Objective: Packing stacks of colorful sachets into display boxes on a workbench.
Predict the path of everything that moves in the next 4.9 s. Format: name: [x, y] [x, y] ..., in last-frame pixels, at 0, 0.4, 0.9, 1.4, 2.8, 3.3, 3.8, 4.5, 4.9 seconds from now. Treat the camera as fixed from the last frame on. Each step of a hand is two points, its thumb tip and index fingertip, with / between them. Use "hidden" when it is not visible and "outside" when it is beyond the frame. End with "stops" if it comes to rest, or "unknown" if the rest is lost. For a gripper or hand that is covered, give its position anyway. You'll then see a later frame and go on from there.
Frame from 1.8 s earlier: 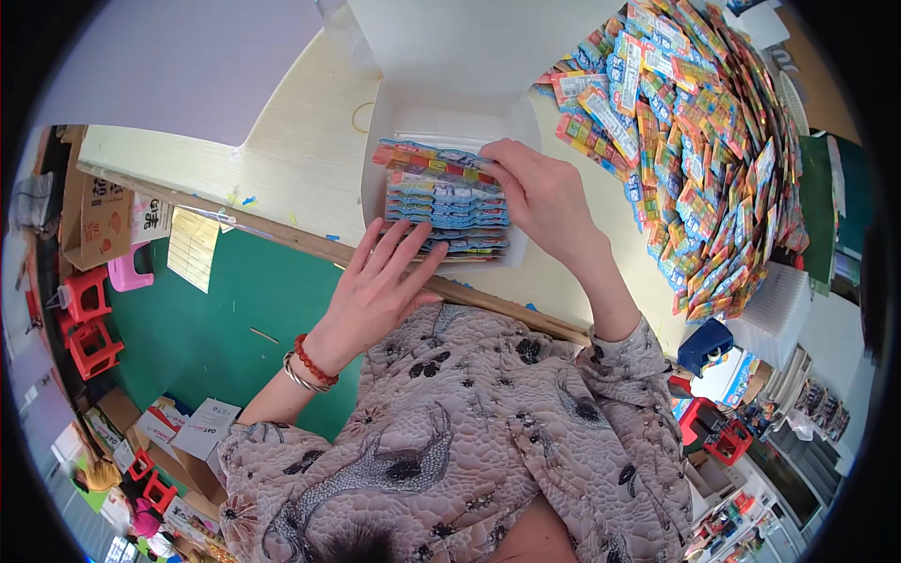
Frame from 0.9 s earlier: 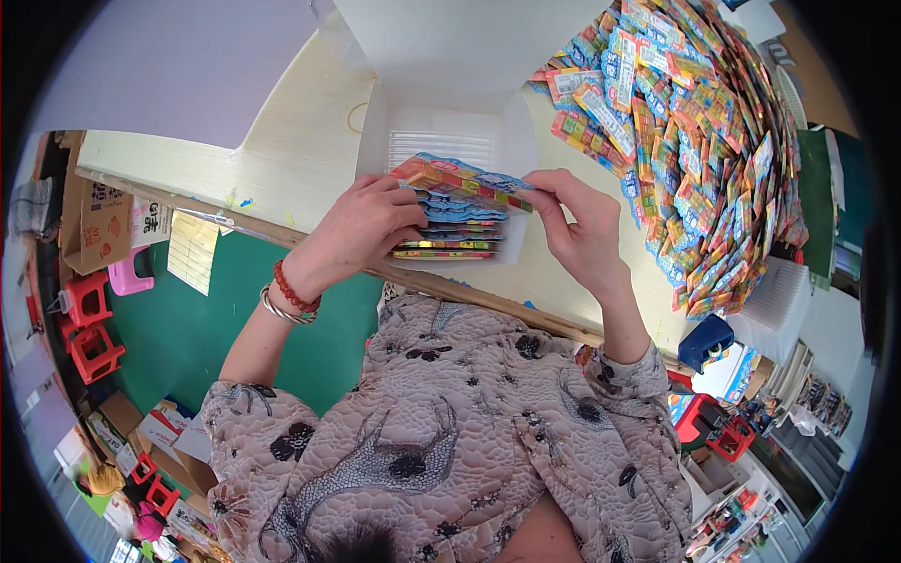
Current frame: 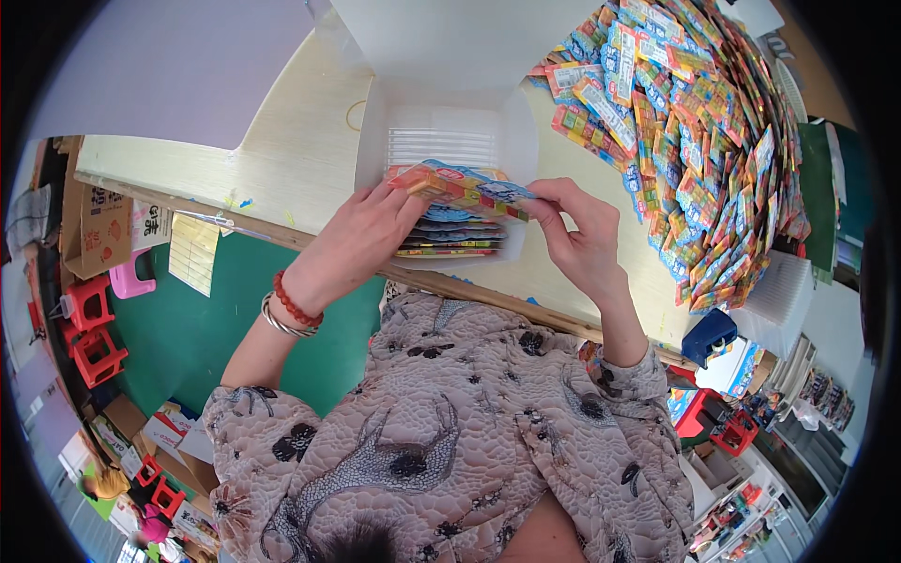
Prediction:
white display box with lid: [446, 177] [446, 177] [446, 177] [446, 177] [445, 183] [443, 175] [440, 165] [419, 92] [413, 105]
small bunch of colorful sachets: [459, 189] [461, 185] [457, 205] [437, 221] hidden hidden hidden hidden hidden
left hand: [398, 230]/[422, 206] [398, 244]/[408, 235] [393, 238]/[411, 222] [385, 238]/[398, 227] [430, 214]/[450, 170] [437, 275]/[443, 180] [422, 284]/[464, 174] [418, 192]/[441, 92] [616, 42]/[572, 15]
right hand: [529, 201]/[525, 191] [531, 198]/[527, 188] [527, 212]/[515, 200] [494, 239]/[490, 223] [463, 256]/[460, 247] [497, 225]/[489, 200] [500, 169]/[532, 121] [504, 101]/[502, 66] [638, 106]/[637, 89]

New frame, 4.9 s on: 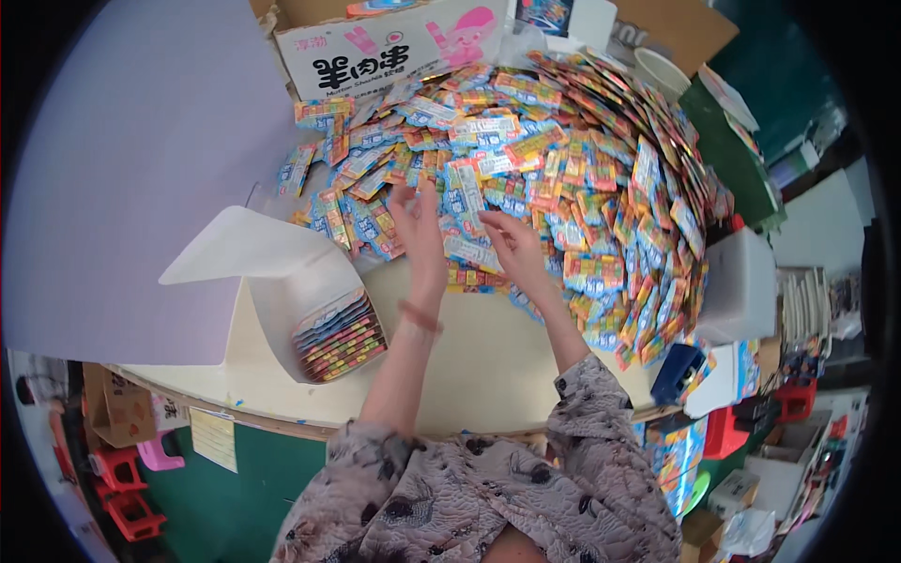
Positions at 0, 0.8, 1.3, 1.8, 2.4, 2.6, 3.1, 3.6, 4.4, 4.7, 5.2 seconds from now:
stack of colorful sachets: hidden hidden [364, 202] [428, 224] [475, 295] [481, 309] [469, 376] [476, 373] [453, 401] [453, 393] [445, 394]
left hand: [431, 198]/[399, 189] [339, 171]/[344, 181] [370, 187]/[352, 199] [436, 237]/[412, 226] [487, 350]/[478, 322] [482, 366]/[464, 326] [460, 398]/[427, 335] [454, 397]/[427, 342] [441, 411]/[411, 360] [442, 409]/[433, 373] [433, 410]/[419, 384]
right hand: [487, 232]/[481, 216] [377, 157]/[373, 140] [408, 172]/[399, 152] [454, 228]/[447, 208] [477, 316]/[481, 304] [491, 333]/[492, 317] [494, 394]/[482, 348] [497, 356]/[500, 358] [472, 392]/[466, 390] [466, 335]/[465, 322] [460, 299]/[466, 288]

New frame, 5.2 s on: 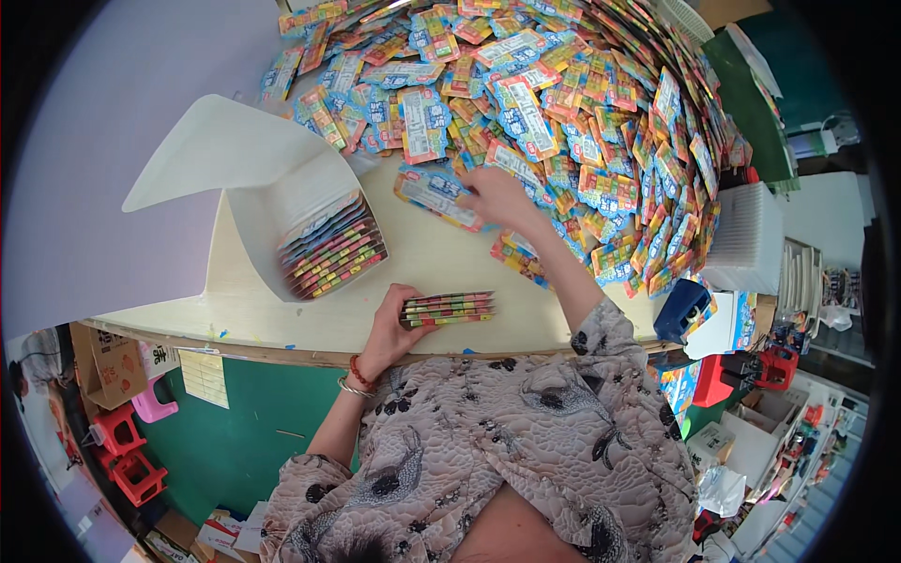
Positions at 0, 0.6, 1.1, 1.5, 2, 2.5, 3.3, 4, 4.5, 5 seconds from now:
stack of colorful sachets: [448, 308] [455, 304] [455, 304] [455, 302] [456, 299] [452, 329] [458, 300] [458, 315] [457, 314] [455, 322]
colorful sachet: [438, 197] [457, 286] hidden hidden hidden hidden hidden hidden hidden hidden
colorful sachet: [424, 124] [424, 124] [434, 158] [470, 252] [459, 262] [462, 296] hidden hidden hidden hidden
colorful sachet: hidden hidden hidden hidden hidden hidden hidden [526, 266] [539, 275] [502, 275]
left hand: [435, 326]/[420, 297] [439, 317]/[415, 261] [444, 322]/[429, 283] [443, 328]/[423, 284] [441, 317]/[424, 262] [434, 347]/[431, 311] [446, 330]/[425, 269] [440, 341]/[431, 274] [438, 343]/[432, 285] [430, 344]/[437, 291]
right hand: [467, 205]/[473, 194] [451, 280]/[440, 285] [445, 189]/[430, 174] [425, 299]/[425, 290] [515, 201]/[508, 175] [524, 179]/[523, 160] [526, 126]/[540, 103] [528, 272]/[537, 245] [548, 277]/[557, 243] [544, 285]/[535, 288]

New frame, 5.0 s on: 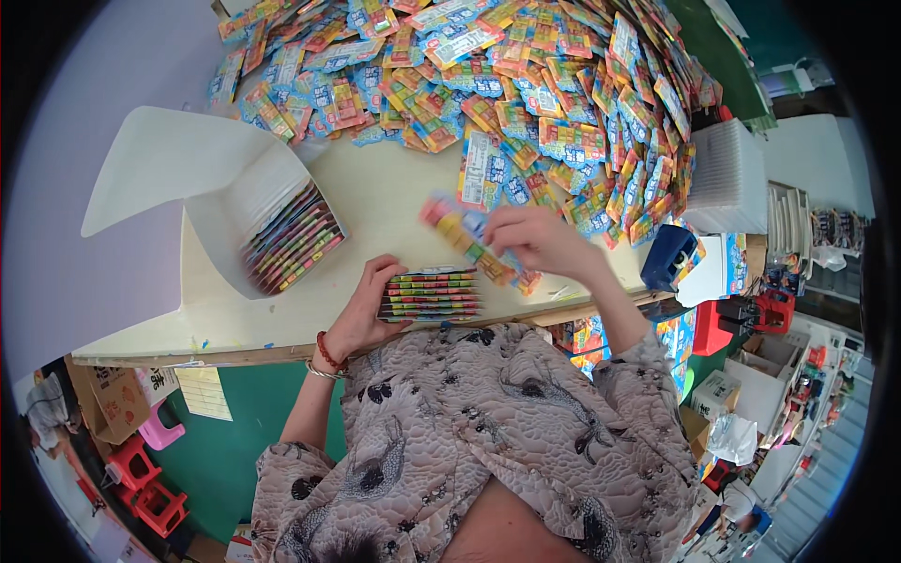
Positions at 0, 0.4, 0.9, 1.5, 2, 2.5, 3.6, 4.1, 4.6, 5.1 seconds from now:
stack of colorful sachets: [429, 296] [431, 288] [432, 289] [431, 299] [438, 278] [447, 269] [445, 262] stops
colorful sachet: [469, 239] [428, 236] [435, 262] hidden hidden hidden hidden hidden hidden hidden
colorful sachet: [518, 276] [518, 276] [504, 243] [483, 247] [447, 250] hidden hidden hidden hidden hidden
left hand: [408, 322]/[405, 266] [414, 322]/[380, 236] [410, 321]/[401, 256] [407, 332]/[402, 255] [423, 316]/[389, 234] [428, 301]/[389, 223] [422, 299]/[398, 216] stops
right hand: [515, 244]/[506, 249] [474, 237]/[472, 243] [515, 280]/[538, 240] [495, 267]/[498, 245] [516, 237]/[477, 220] [509, 255]/[493, 211] [495, 253]/[491, 213] unknown

